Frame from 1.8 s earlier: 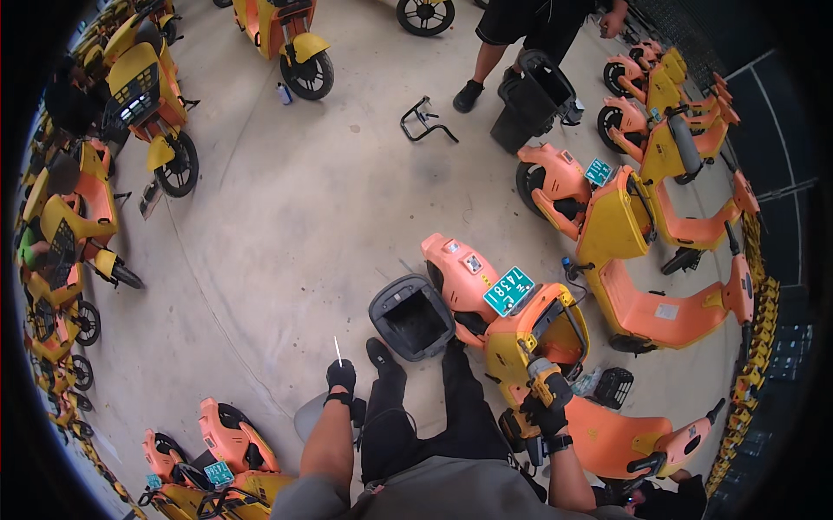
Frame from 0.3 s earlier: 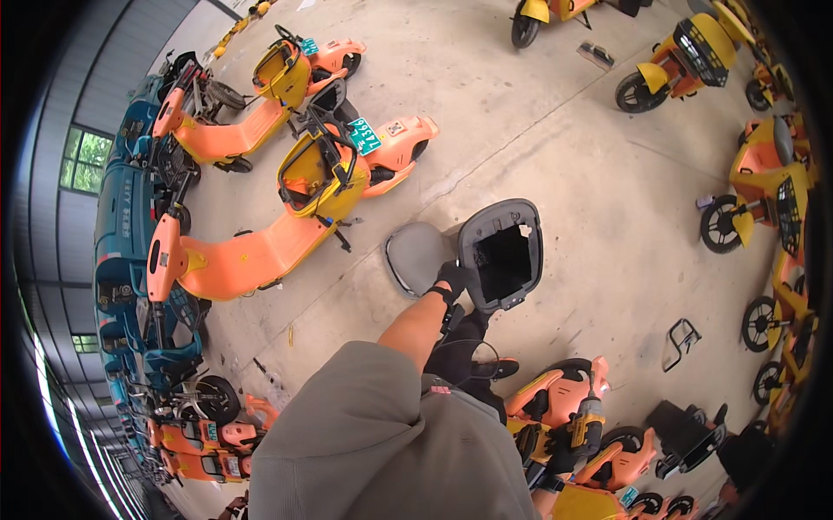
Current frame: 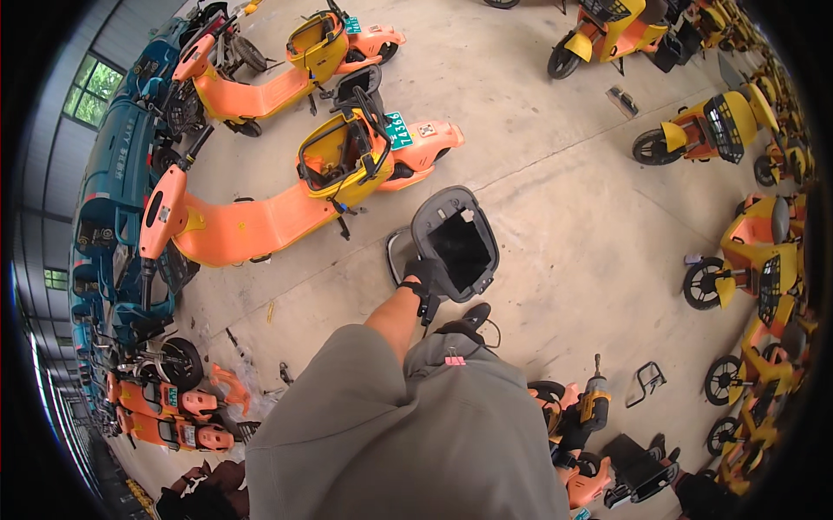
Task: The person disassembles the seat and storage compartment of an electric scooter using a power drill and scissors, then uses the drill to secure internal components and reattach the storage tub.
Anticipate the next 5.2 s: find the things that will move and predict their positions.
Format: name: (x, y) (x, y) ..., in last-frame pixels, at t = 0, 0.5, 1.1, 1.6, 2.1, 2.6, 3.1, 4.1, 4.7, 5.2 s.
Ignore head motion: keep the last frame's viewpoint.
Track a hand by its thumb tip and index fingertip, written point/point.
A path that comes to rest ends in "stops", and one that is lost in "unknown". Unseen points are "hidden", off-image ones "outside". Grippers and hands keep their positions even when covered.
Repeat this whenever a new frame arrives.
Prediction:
dark gray plastic storage tub: (456, 243) (372, 294) (369, 338) (352, 336) (329, 277) (395, 229) (446, 206) (454, 173) stops
yellow and black cordless drill: (588, 409) (606, 331) (586, 210) (567, 203) (593, 226) (571, 252) (535, 315) (521, 325) (475, 208) (387, 158)
blue-handled scissors: hidden hidden hidden hidden hidden (363, 269) (385, 255) (420, 233) (336, 242) (308, 264)
left hand: (434, 268)/(433, 269) (366, 322)/(367, 330) (379, 374)/(387, 372) (354, 373)/(361, 377) (322, 324)/(322, 327) (380, 264)/(381, 267) (431, 228)/(428, 233) (431, 226)/(432, 229) (347, 242)/(350, 250) (313, 253)/(321, 257)
right hand: (588, 466)/(607, 457) (590, 335)/(591, 329) (577, 220)/(575, 212) (564, 216)/(562, 210) (582, 235)/(581, 227) (561, 263)/(563, 258) (532, 324)/(535, 322) (516, 338)/(521, 337) (464, 217)/(463, 205) (377, 173)/(371, 158)

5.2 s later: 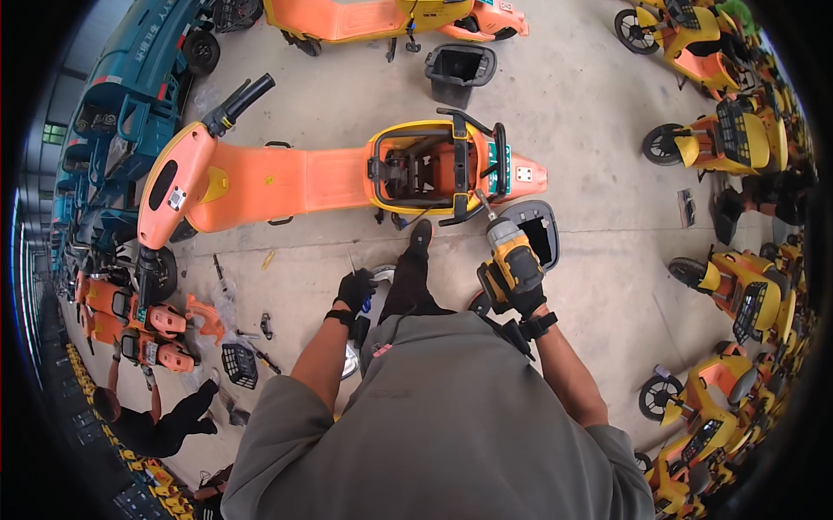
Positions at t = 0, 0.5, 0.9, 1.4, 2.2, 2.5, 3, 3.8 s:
yellow and black cordless drill: (512, 260) (480, 227) (394, 198) (372, 198) (444, 247) (456, 275) (501, 311) (485, 316)
blue-handled scissors: (357, 281) (389, 203) (343, 179) (338, 180) (444, 217) (460, 265) (495, 290) (394, 272)
left hand: (366, 271)/(373, 277) (397, 187)/(413, 198) (364, 163)/(378, 167) (363, 169)/(372, 164) (446, 249)/(460, 237) (461, 285)/(468, 276) (498, 297)/(490, 299) (399, 286)/(397, 282)
right hand: (493, 269)/(494, 249) (453, 225)/(458, 202) (384, 216)/(389, 187) (375, 207)/(381, 177) (436, 265)/(449, 238) (454, 292)/(459, 269) (503, 317)/(506, 314) (485, 313)/(487, 311)

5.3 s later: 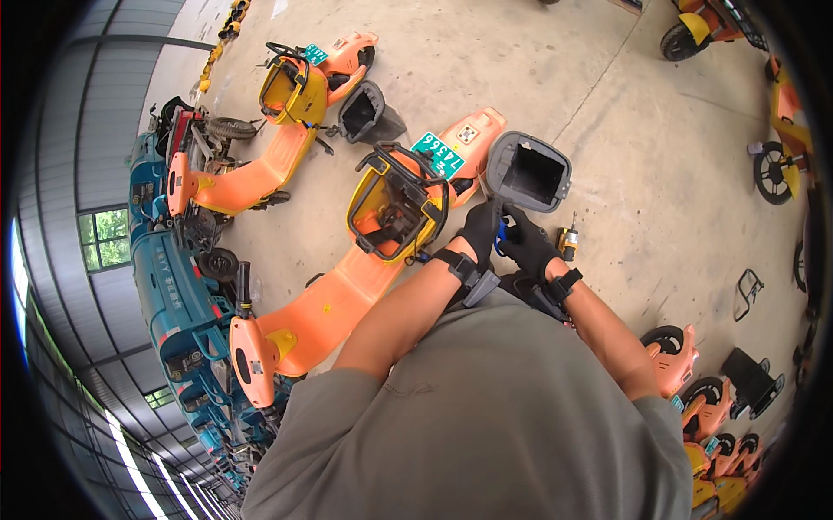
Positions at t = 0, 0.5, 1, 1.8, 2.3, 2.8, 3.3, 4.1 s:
blue-handled scissors: (500, 226) (519, 207) (512, 220) (476, 210) (451, 190) (444, 189) (447, 184) (447, 193)
left hand: (507, 205)/(513, 214) (398, 77)/(397, 75) (422, 144)/(419, 138) (429, 169)/(430, 170) (438, 153)/(437, 154) stops
right hand: (503, 246)/(505, 209) (517, 222)/(514, 209) (505, 226)/(513, 223) (481, 214)/(485, 213) (455, 196)/(456, 194) (446, 192)/(447, 193) (447, 188)/(449, 191) (447, 195)/(449, 197)

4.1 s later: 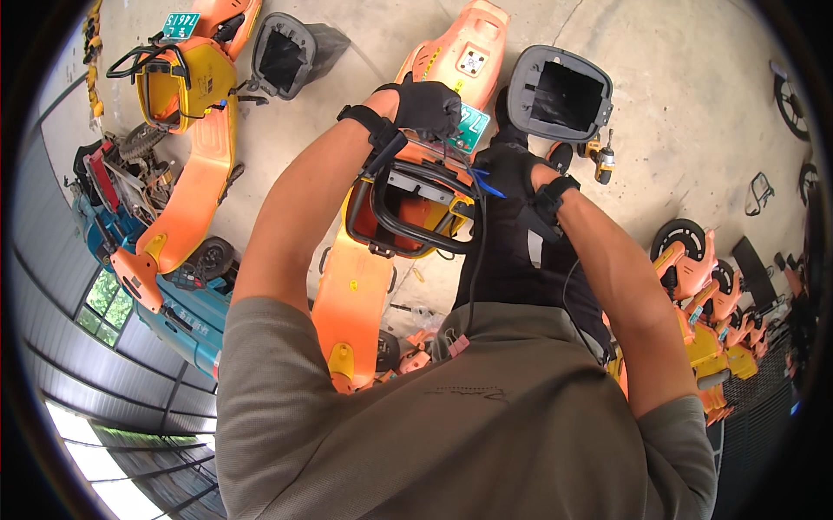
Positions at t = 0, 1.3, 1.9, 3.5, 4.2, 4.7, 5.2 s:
blue-handled scissors: (474, 172) (474, 178) (525, 179) (649, 195) (597, 238) (496, 357) (497, 329)
left hand: (450, 132)/(448, 128) (451, 131)/(451, 126) (455, 66)/(447, 62) (416, 293)/(411, 279) (504, 300)/(520, 270) (487, 398)/(501, 378) (530, 358)/(526, 330)
right hand: (477, 180)/(477, 173) (472, 184)/(478, 179) (529, 186)/(531, 182) (638, 201)/(646, 206) (593, 247)/(579, 236) (481, 335)/(493, 318) (503, 329)/(496, 318)

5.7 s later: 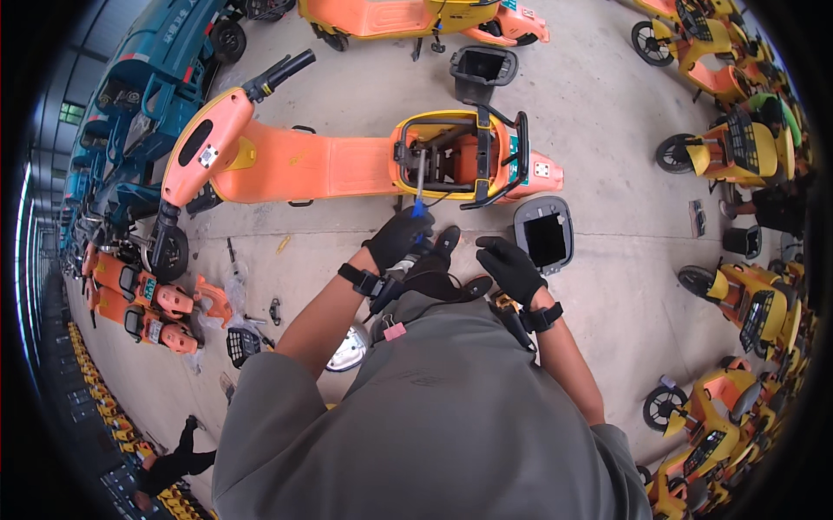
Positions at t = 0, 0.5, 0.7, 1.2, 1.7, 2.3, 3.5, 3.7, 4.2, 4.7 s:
blue-handled scissors: (419, 199) (496, 229) (491, 229) (478, 239) (460, 216) (390, 171) (398, 162) (407, 168) (379, 197) (330, 253)
left hand: (428, 219)/(433, 218) (489, 266)/(481, 221) (490, 261)/(480, 212) (481, 279)/(475, 241) (460, 243)/(456, 239) (398, 187)/(393, 179) (404, 171)/(403, 180) (411, 177)/(411, 187) (392, 200)/(393, 211) (332, 271)/(335, 272)
right hand: (483, 256)/(480, 242) (488, 261)/(475, 245) (485, 258)/(471, 244) (484, 269)/(472, 253) (495, 243)/(487, 235) (482, 219)/(479, 219) (500, 315)/(499, 316) (496, 330)/(496, 331) (501, 318)/(514, 334) (498, 305)/(508, 311)

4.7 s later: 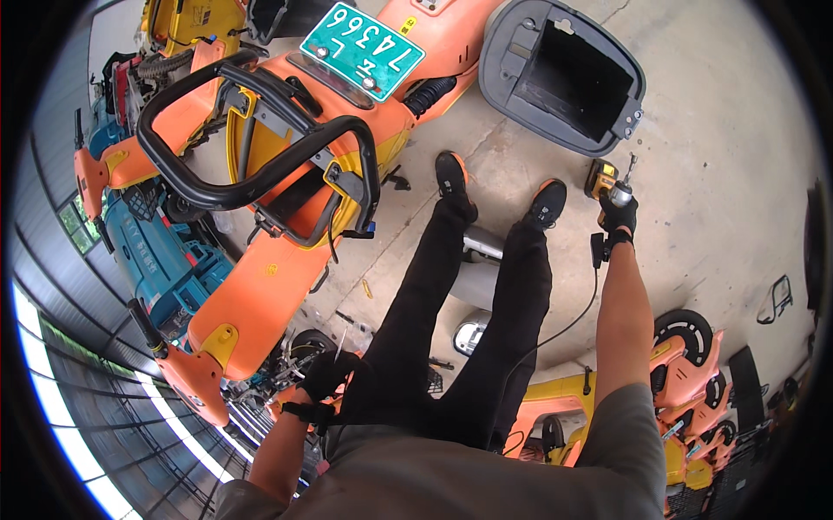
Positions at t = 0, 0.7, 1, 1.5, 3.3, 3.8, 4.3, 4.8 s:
yellow and black cordless drill: (610, 188) (628, 324) outside hidden (480, 213) (475, 200) (442, 195) (447, 195)
blue-handled scissors: (338, 354) (408, 293) (468, 362) outside (322, 330) (329, 323) (332, 302) (342, 292)
left hand: (352, 370)/(360, 361) (440, 324)/(450, 292) (515, 381)/(565, 329) unknown
right hand: (599, 197)/(619, 190) (616, 356)/(651, 328) outside unknown

